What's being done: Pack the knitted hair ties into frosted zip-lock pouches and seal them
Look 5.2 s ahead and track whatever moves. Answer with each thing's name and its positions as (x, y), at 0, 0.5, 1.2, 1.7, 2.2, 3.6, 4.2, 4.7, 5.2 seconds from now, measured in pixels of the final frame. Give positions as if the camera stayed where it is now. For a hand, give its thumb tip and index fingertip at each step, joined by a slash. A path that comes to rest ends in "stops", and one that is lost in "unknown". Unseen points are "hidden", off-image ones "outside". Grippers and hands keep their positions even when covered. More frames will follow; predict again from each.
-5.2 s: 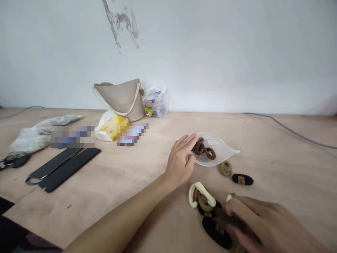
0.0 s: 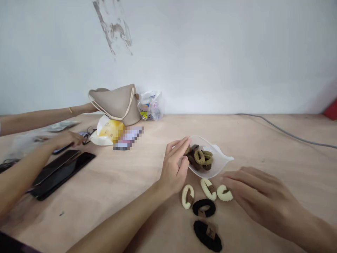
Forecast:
frosted zip-lock pouch: (207, 157) (206, 158) (204, 159) (206, 159) (205, 157) (206, 160) (205, 160) (197, 154) (205, 161)
black knitted hair tie: (236, 182) (238, 186) (225, 186) (216, 185) (215, 169) hidden hidden hidden hidden
black knitted hair tie: (204, 208) (204, 208) (204, 208) (204, 208) (204, 208) (204, 208) (199, 206) (192, 155) hidden
black knitted hair tie: (207, 235) (207, 235) (207, 235) (207, 235) (207, 235) (207, 235) (207, 235) (207, 235) (205, 215)
cream knitted hair tie: (224, 193) (224, 193) (224, 193) (224, 193) (224, 193) (215, 193) (199, 150) hidden hidden
right hand: (235, 186)/(221, 183) (249, 195)/(239, 189) (221, 179)/(210, 175) (232, 202)/(219, 190) (227, 182)/(217, 181) (234, 218)/(218, 209) (214, 215)/(201, 219) (204, 163)/(195, 163) (222, 248)/(206, 230)

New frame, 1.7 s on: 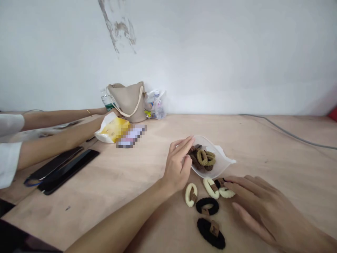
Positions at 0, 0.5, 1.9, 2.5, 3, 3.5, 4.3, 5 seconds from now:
frosted zip-lock pouch: (211, 157) (210, 156) (211, 159) (210, 159) (202, 153) (210, 159) (210, 159) (214, 146)
black knitted hair tie: (220, 183) (221, 167) hidden hidden hidden hidden hidden hidden
black knitted hair tie: (207, 206) (207, 206) (207, 206) (203, 203) (196, 153) hidden hidden hidden
black knitted hair tie: (211, 233) (211, 233) (211, 233) (211, 233) (211, 233) (209, 212) hidden hidden
cream knitted hair tie: (227, 191) (227, 191) (220, 190) (204, 148) hidden hidden hidden hidden
left hand: (187, 154)/(197, 138) (187, 155)/(197, 138) (187, 155)/(196, 138) (186, 155)/(196, 138) (185, 156)/(198, 138) (185, 155)/(198, 139) (185, 154)/(198, 139) (192, 154)/(194, 150)
right hand: (236, 200)/(223, 188) (232, 180)/(222, 179) (238, 215)/(222, 207) (218, 211)/(205, 215) (208, 161)/(200, 161) (228, 243)/(211, 226) (205, 214)/(190, 203) (247, 149)/(239, 148)

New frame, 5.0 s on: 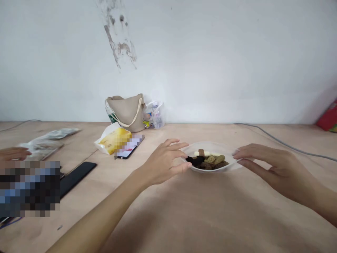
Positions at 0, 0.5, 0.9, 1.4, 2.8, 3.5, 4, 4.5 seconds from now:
frosted zip-lock pouch: (211, 158) (217, 183) (193, 181) (227, 167) (220, 211) (220, 214) (232, 211) (218, 206)
left hand: (190, 166)/(192, 161) (178, 165)/(174, 154) (263, 188)/(258, 182) (180, 152)/(185, 156) outside/(206, 181) (179, 209)/(177, 189) (198, 216)/(192, 199) (181, 192)/(180, 190)
right hand: (241, 161)/(234, 160) (254, 166)/(252, 160) (262, 183)/(258, 166) (284, 176)/(275, 166) (225, 251)/(223, 184) outside/(221, 231) (219, 247)/(200, 242) (265, 226)/(257, 209)

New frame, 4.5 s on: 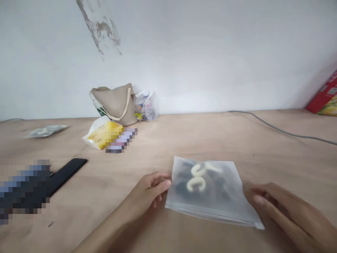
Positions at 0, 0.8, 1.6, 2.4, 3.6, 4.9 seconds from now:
frosted zip-lock pouch: (210, 191) (216, 172) (193, 129) (224, 157) (199, 157) (201, 153)
left hand: (173, 181)/(173, 179) (175, 173)/(179, 176) (170, 135)/(172, 138) (186, 152)/(184, 161) (186, 163)/(191, 163) (179, 161)/(192, 144)
right hand: (254, 205)/(246, 191) (241, 186)/(237, 185) (218, 133)/(209, 139) (214, 174)/(207, 167) (217, 157)/(213, 158) (240, 181)/(231, 173)

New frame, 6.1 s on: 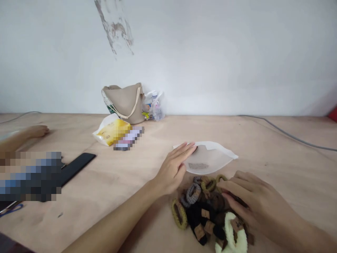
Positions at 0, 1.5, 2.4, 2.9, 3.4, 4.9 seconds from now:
frosted zip-lock pouch: (208, 157) (207, 159) (208, 160) (208, 160) (208, 160) (200, 156)
olive knitted hair tie: (237, 172) (237, 172) (237, 172) (236, 177) (236, 182) hidden
brown knitted hair tie: (223, 188) (204, 151) (204, 151) (204, 151) (204, 151) hidden
left hand: (183, 163)/(197, 147) (181, 164)/(197, 146) (182, 165)/(198, 147) (182, 166)/(199, 147) (181, 165)/(198, 146) (178, 163)/(190, 140)
right hand: (228, 192)/(220, 194) (227, 202)/(208, 203) (242, 215)/(232, 224) (240, 177)/(232, 173) (239, 194)/(232, 195) (175, 217)/(178, 221)

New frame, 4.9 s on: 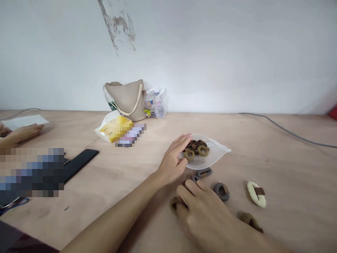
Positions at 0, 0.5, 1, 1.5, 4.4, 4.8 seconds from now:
frosted zip-lock pouch: (204, 152) (207, 153) (212, 157) stops
olive knitted hair tie: (250, 222) (250, 222) (247, 185) (208, 159) hidden hidden
cream knitted hair tie: (247, 237) (247, 237) (247, 237) (247, 237) (247, 237) (209, 167)
left hand: (181, 159)/(194, 136) (182, 160)/(198, 140) (186, 163)/(202, 141) (187, 163)/(202, 141) (186, 166)/(202, 142) (187, 167)/(204, 142)
right hand: (180, 210)/(183, 214) (252, 211)/(243, 214) (254, 198)/(241, 188) (265, 196)/(266, 197) (220, 219)/(210, 218) (218, 187)/(205, 169)

